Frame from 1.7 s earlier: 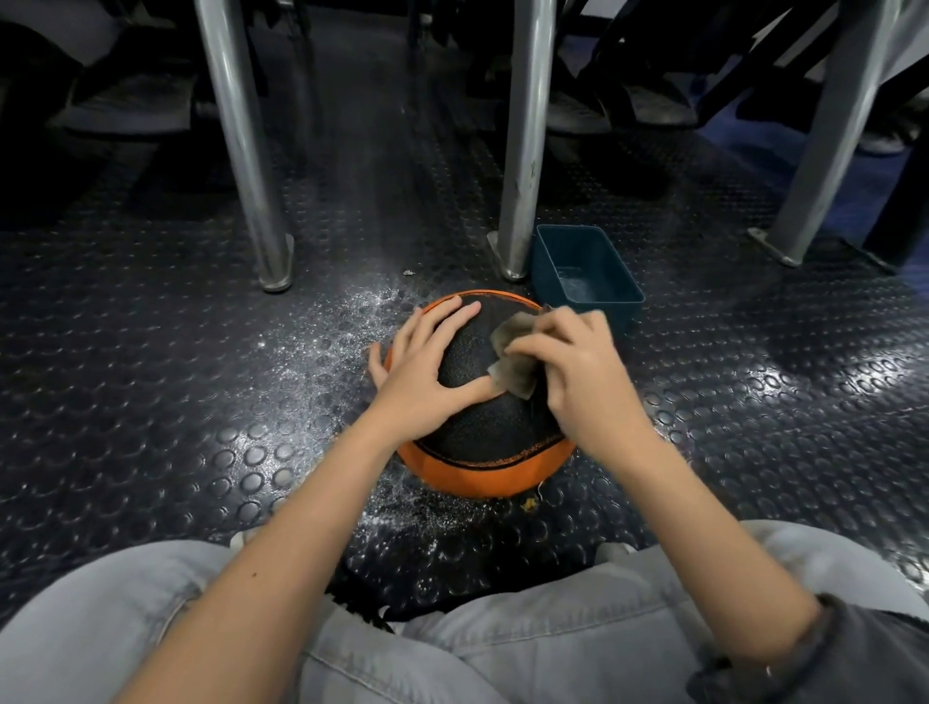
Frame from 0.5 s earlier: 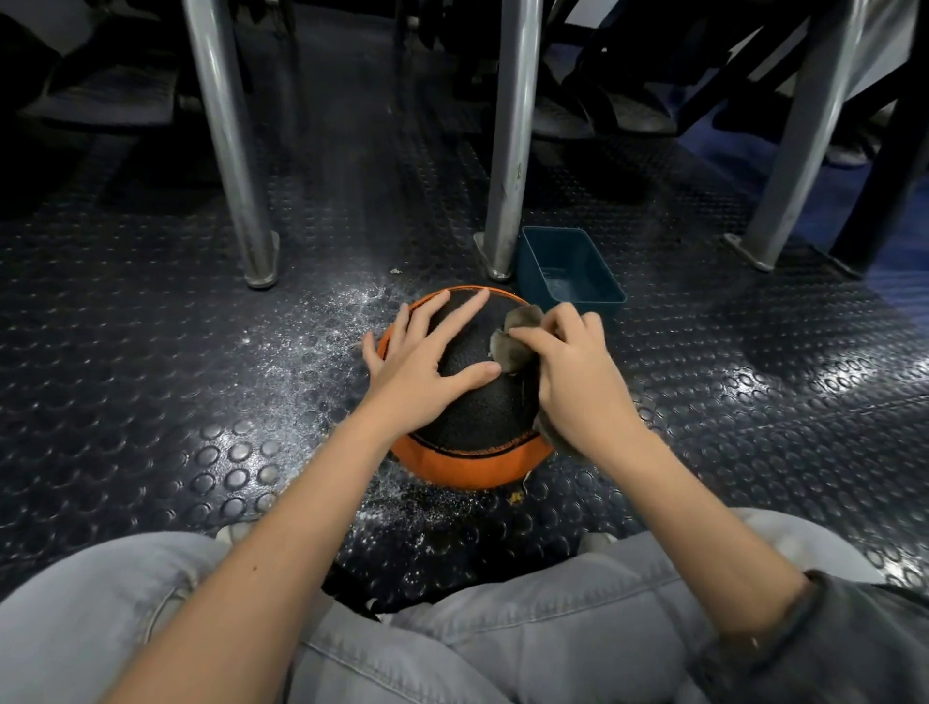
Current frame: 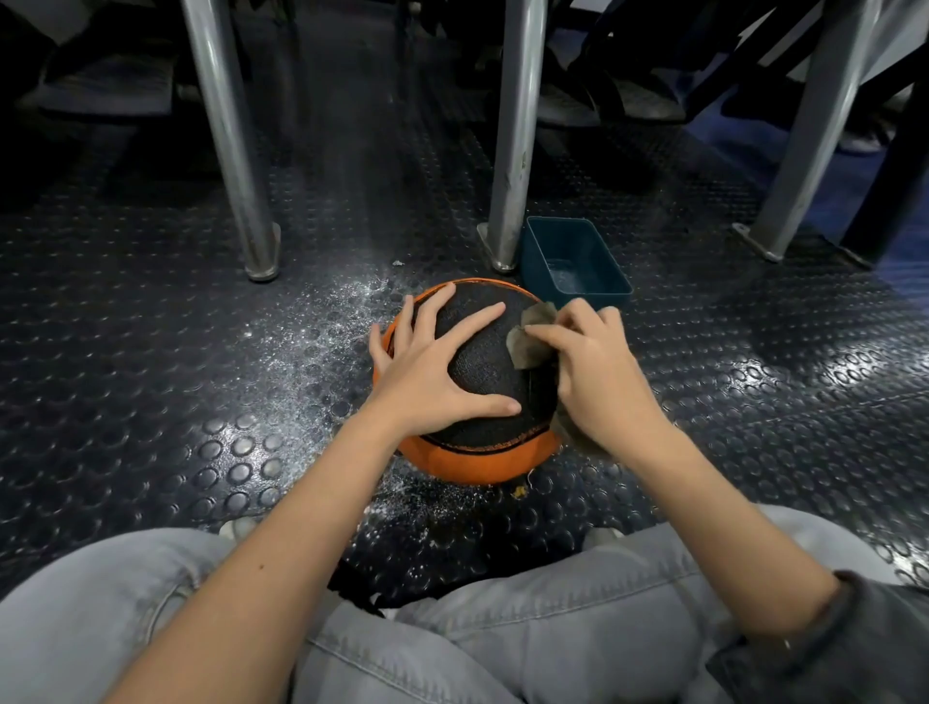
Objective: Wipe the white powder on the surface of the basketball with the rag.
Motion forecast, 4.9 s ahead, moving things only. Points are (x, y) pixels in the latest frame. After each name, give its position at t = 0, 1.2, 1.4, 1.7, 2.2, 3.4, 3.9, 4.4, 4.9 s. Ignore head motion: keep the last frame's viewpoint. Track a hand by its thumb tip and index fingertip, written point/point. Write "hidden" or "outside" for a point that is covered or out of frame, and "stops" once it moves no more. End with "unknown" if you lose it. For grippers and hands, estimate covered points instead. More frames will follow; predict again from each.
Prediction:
orange and black ball: (470, 382) (472, 383) (475, 384) (476, 384) (475, 383) (492, 380) (484, 382) (477, 383) (471, 385)
gray-green rag: (537, 348) (564, 388) (581, 385) (573, 399) (504, 343) (575, 386) (477, 357) (428, 337) (407, 346)
left hand: (520, 405)/(507, 302) (517, 414)/(504, 306) (518, 414)/(500, 306) (520, 415)/(503, 307) (515, 406)/(450, 281) (515, 402)/(467, 292) (476, 316)/(418, 247) (366, 304)/(352, 271) (409, 292)/(397, 292)
right hand: (567, 347)/(534, 320) (587, 378)/(560, 349) (614, 363)/(583, 335) (608, 378)/(569, 357) (525, 292)/(498, 274) (569, 351)/(558, 341) (461, 299)/(458, 274) (523, 281)/(501, 276) (484, 285)/(489, 279)

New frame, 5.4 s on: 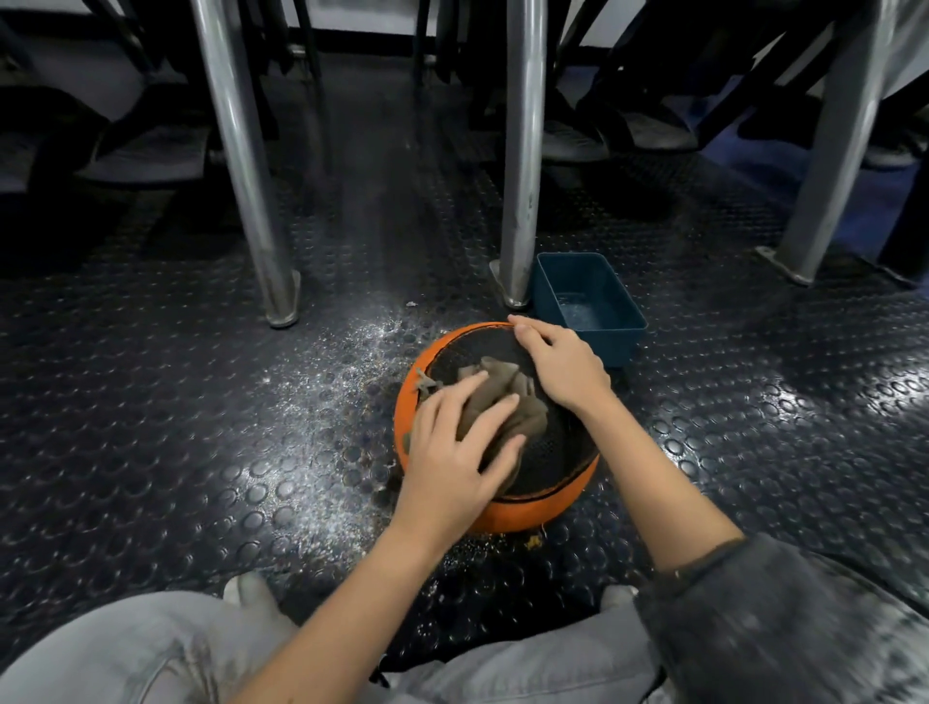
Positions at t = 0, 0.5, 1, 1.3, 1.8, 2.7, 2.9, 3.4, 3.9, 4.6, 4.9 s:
orange and black ball: (498, 427) (503, 427) (485, 441) (501, 433) (501, 427) (510, 429) (508, 422) (496, 433) (497, 450) (497, 437) (487, 447)
gray-green rag: (496, 401) (484, 373) (406, 372) (484, 382) (508, 407) (490, 359) (539, 444) (437, 386) (443, 345) (535, 443) (392, 348)
left hand: (517, 430)/(510, 395) (506, 334)/(500, 328) (427, 339)/(433, 343) (496, 349)/(497, 340) (524, 384)/(521, 372) (496, 345)/(495, 333) (558, 464)/(564, 448) (431, 347)/(429, 335) (432, 343)/(432, 337) (535, 461)/(545, 447) (398, 312)/(400, 314)
right hand: (519, 320)/(505, 312) (530, 324)/(516, 313) (504, 342)/(491, 324) (525, 326)/(509, 316) (533, 324)/(514, 317) (553, 326)/(534, 322) (557, 325)/(539, 319) (585, 383)/(580, 405) (551, 352)/(522, 335) (549, 334)/(520, 325) (544, 348)/(519, 337)

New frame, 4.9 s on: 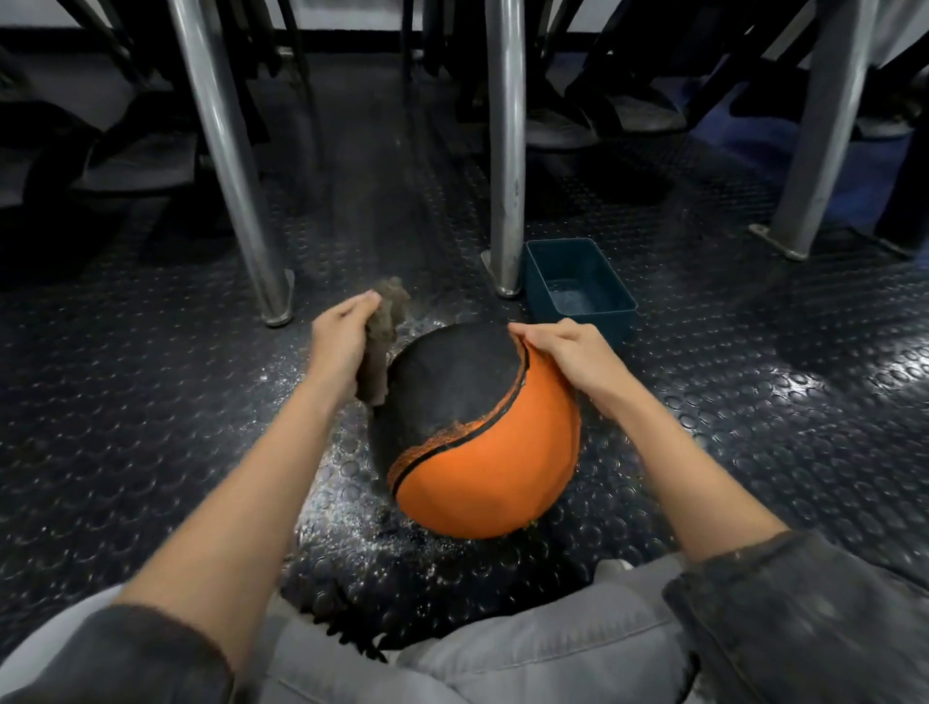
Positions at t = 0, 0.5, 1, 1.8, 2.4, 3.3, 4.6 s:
gray-green rag: (379, 338) (508, 337) (483, 421) (479, 321) (499, 372) (457, 318) (425, 338)
left hand: (383, 303)/(385, 305) (500, 321)/(510, 328) (556, 462)/(554, 464) (478, 315)/(482, 324) (543, 407)/(538, 415) (455, 323)/(464, 327) (430, 357)/(440, 346)
right hand: (528, 331)/(503, 322) (533, 336)/(507, 329) (526, 345)/(502, 332) (530, 334)/(509, 327) (524, 348)/(508, 336) (529, 333)/(510, 328) (496, 334)/(482, 321)

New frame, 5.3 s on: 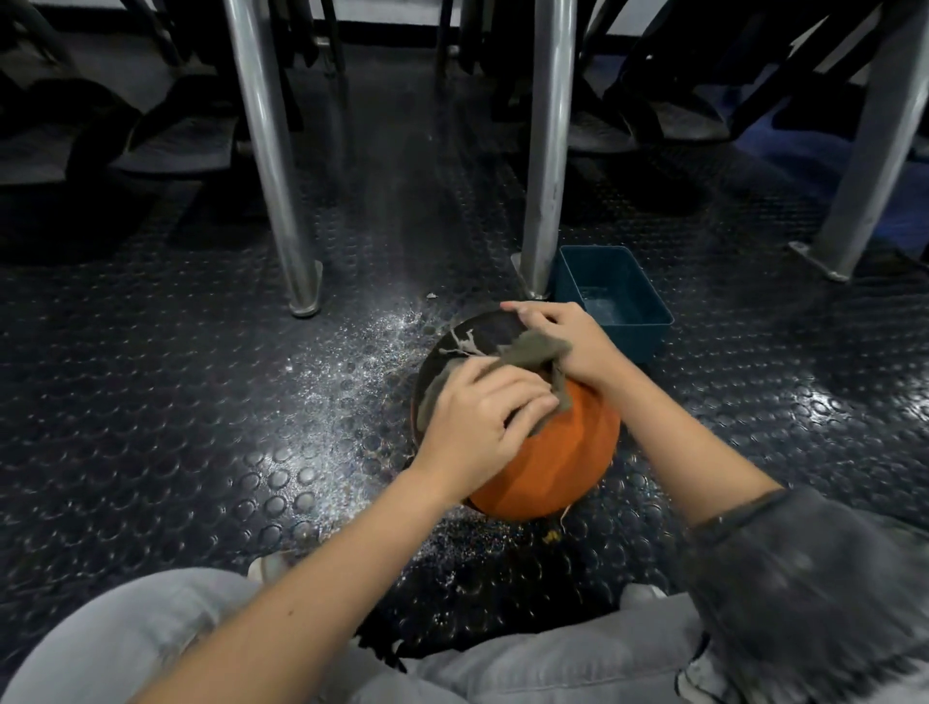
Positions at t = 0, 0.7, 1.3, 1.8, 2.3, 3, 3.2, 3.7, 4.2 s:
orange and black ball: (515, 415) (555, 409) (550, 415) (553, 414) (544, 416) (550, 412) (540, 412) (550, 408) (538, 409)
gray-green rag: (520, 363) (545, 318) (452, 415) (535, 320) (575, 375) (660, 389) (645, 338) (632, 370) (554, 359)
left hand: (549, 388)/(549, 393) (580, 337)/(577, 329) (447, 361)/(447, 361) (566, 290)/(577, 301) (516, 326)/(504, 289) (583, 401)/(531, 302) (564, 400)/(513, 308) (587, 398)/(527, 303) (563, 381)/(509, 303)
right hand: (517, 306)/(490, 307) (608, 305)/(599, 298) (588, 321)/(572, 305) (636, 293)/(592, 300) (564, 370)/(561, 317) (655, 374)/(649, 366) (644, 309)/(626, 306) (636, 336)/(622, 349) (549, 322)/(539, 307)

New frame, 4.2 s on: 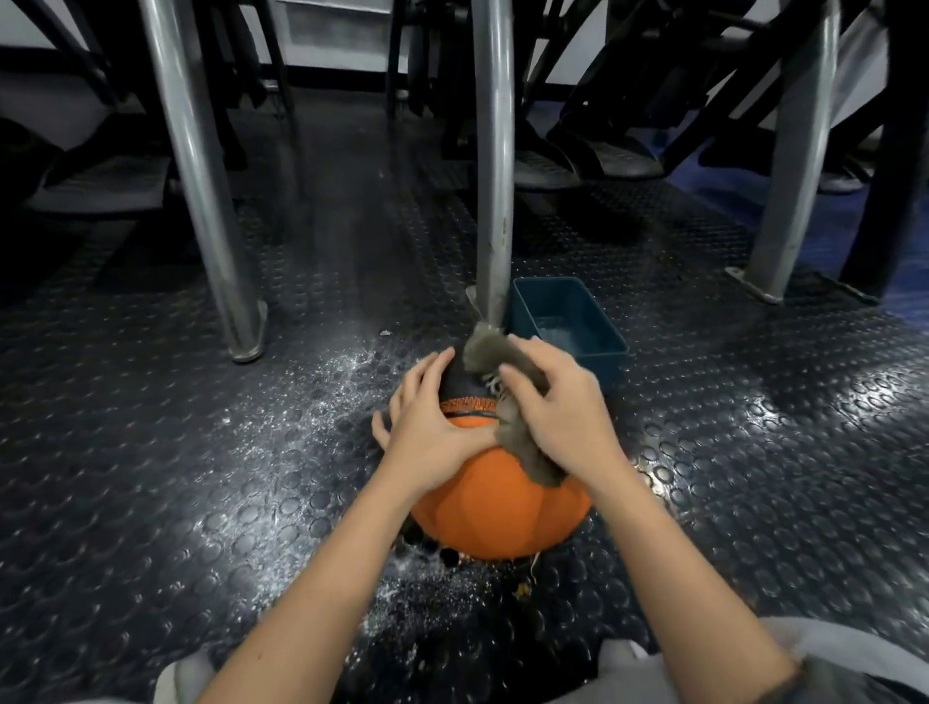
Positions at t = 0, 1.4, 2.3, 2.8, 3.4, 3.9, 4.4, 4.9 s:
orange and black ball: (496, 456) (499, 444) (499, 466) (472, 486) (468, 473) (470, 483) (476, 485) (483, 487)
gray-green rag: (511, 399) (609, 438) (599, 418) (488, 434) (575, 434) (482, 412) (573, 411) (511, 396)
left hand: (521, 425)/(461, 341) (531, 413)/(463, 337) (504, 457)/(467, 361) (427, 398)/(422, 376) (417, 380)/(418, 364) (419, 392)/(415, 373) (438, 402)/(431, 375) (442, 393)/(438, 370)
right hand: (503, 361)/(491, 344) (605, 418)/(598, 413) (598, 394)/(586, 400) (479, 369)/(478, 377) (567, 405)/(559, 416) (458, 364)/(451, 361) (561, 377)/(552, 382) (482, 348)/(488, 357)

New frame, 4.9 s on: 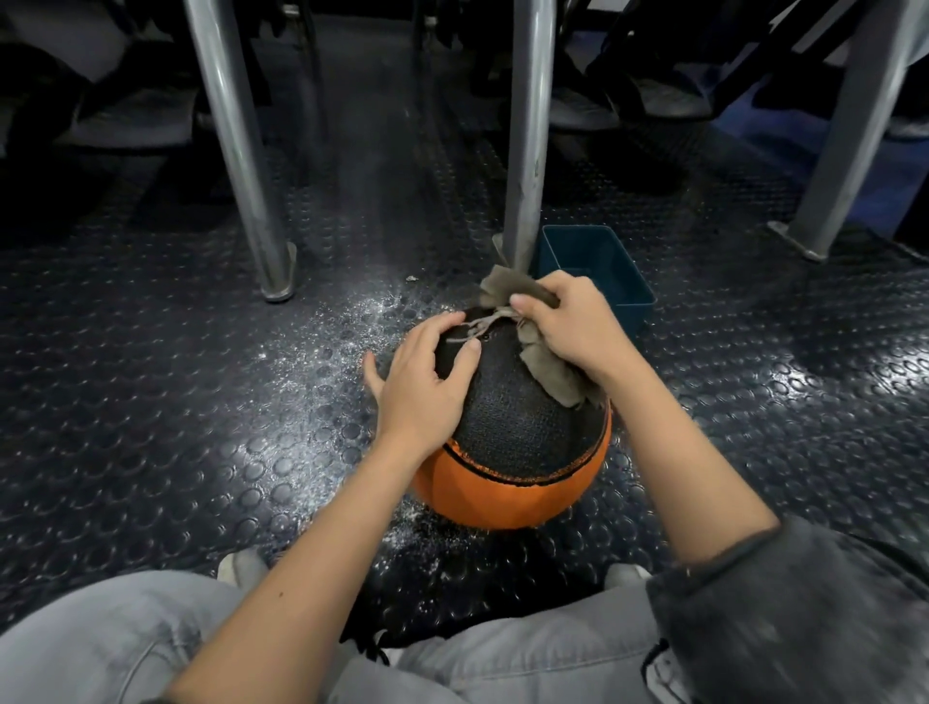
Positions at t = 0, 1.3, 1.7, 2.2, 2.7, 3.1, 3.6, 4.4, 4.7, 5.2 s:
orange and black ball: (507, 421) (472, 391) (469, 394) (467, 407) (486, 419) (470, 409) (485, 419) (479, 426) (460, 412) (455, 407)
gray-green rag: (537, 338) (583, 402) (508, 375) (593, 383) (544, 367) (578, 393) (582, 376) (588, 404) (515, 350) (572, 370)
left hand: (471, 331)/(466, 310) (407, 308)/(398, 311) (414, 313)/(399, 312) (418, 321)/(417, 313) (488, 324)/(460, 308) (443, 312)/(434, 302) (475, 329)/(462, 308) (465, 336)/(453, 312) (415, 317)/(409, 306) (402, 312)/(400, 304)
right hand: (511, 289)/(517, 299) (594, 385)/(580, 375) (526, 331)/(526, 320) (614, 341)/(598, 341) (538, 321)/(537, 320) (580, 344)/(566, 354) (569, 325)/(558, 336) (577, 385)/(579, 393) (507, 304)/(500, 320) (593, 324)/(574, 327)

